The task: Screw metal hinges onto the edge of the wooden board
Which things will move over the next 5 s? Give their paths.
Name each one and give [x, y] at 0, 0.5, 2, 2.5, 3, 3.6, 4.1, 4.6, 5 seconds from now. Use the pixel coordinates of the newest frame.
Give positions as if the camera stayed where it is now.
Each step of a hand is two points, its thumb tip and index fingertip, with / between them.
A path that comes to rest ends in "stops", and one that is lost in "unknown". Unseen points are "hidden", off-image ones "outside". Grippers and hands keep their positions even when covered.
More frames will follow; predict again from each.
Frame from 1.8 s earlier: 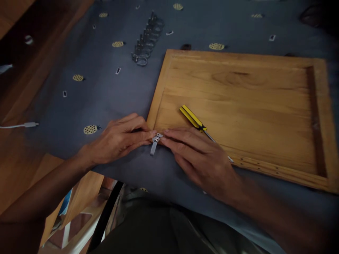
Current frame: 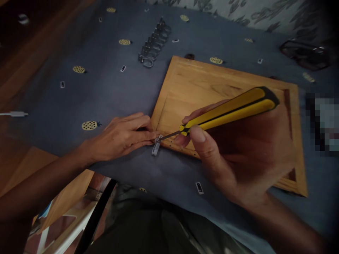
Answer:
yellow and black screwdriver: [225, 115] [210, 119] [203, 110] [214, 112] [214, 109] [221, 117] [210, 111] [235, 101] [228, 103]
left hand: [153, 142]/[159, 137] [154, 143]/[159, 138] [154, 142]/[159, 137] [153, 143]/[158, 137] [153, 142]/[160, 137] [156, 156]/[157, 138] [157, 156]/[155, 141] stops
right hand: [182, 134]/[204, 120] [173, 137]/[182, 121] unknown

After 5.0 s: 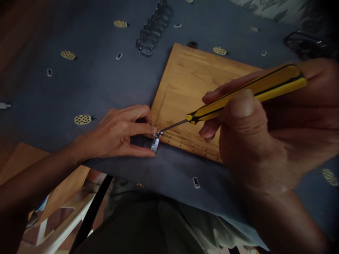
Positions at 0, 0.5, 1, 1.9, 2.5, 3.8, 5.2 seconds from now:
yellow and black screwdriver: [238, 97] [235, 98] [229, 89] hidden hidden hidden [243, 108]
right hand: [216, 85]/[232, 91] [196, 101]/[228, 96] [198, 100]/[215, 85] unknown

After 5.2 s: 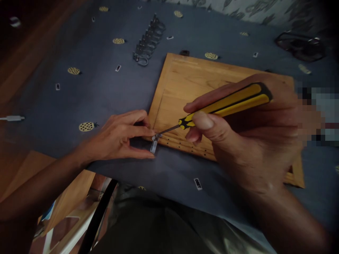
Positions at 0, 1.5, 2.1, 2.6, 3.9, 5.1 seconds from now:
yellow and black screwdriver: [220, 108] [220, 110] [209, 112] [204, 126] [185, 128] [185, 128]
left hand: [154, 154]/[154, 139] [155, 153]/[156, 138] [154, 153]/[156, 138] [155, 152]/[157, 137] [156, 153]/[159, 138] [154, 155]/[156, 132]
right hand: [174, 120]/[202, 108] [191, 108]/[206, 118] [180, 107]/[207, 113] [188, 107]/[198, 126] [168, 144]/[160, 144] [169, 145]/[158, 144]

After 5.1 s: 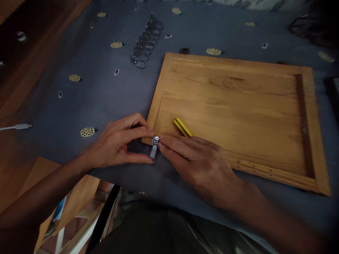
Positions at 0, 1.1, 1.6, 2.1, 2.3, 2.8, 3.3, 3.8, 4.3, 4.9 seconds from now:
yellow and black screwdriver: [185, 129] [185, 129] [199, 130] [255, 99] [236, 107] [230, 109] [203, 108] [206, 107] hidden [208, 109]
left hand: [154, 159]/[156, 136] [153, 156]/[151, 141] stops
right hand: [169, 150]/[158, 148] [191, 196]/[190, 177] [191, 129]/[194, 130] [205, 113]/[217, 113] [200, 114]/[205, 116] [195, 118]/[201, 119] [158, 126]/[187, 109] [159, 130]/[181, 121] [170, 117]/[186, 114] [174, 123]/[181, 103]

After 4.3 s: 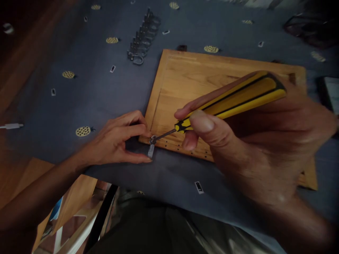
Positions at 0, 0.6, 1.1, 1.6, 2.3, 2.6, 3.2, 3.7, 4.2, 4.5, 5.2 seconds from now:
right hand: [170, 115]/[185, 112] [173, 122]/[181, 101] [174, 123]/[184, 102] [204, 100]/[208, 110] [177, 115]/[194, 118] [162, 127]/[191, 104] unknown

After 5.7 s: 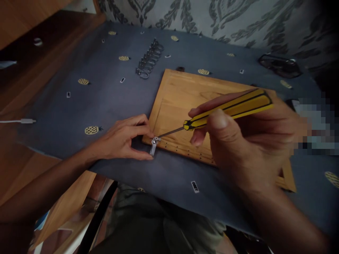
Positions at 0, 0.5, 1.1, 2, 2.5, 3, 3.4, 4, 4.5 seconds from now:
yellow and black screwdriver: [224, 113] [208, 114] [201, 123] [217, 110] [212, 114] [200, 120] [188, 119] [215, 111] [201, 115]
right hand: [198, 110]/[204, 111] [184, 117]/[191, 112] [172, 133]/[188, 119] [188, 122]/[200, 111] [184, 123]/[195, 116] [168, 134]/[188, 128] [170, 124]/[170, 115] [194, 111]/[218, 118] [178, 116]/[202, 126]

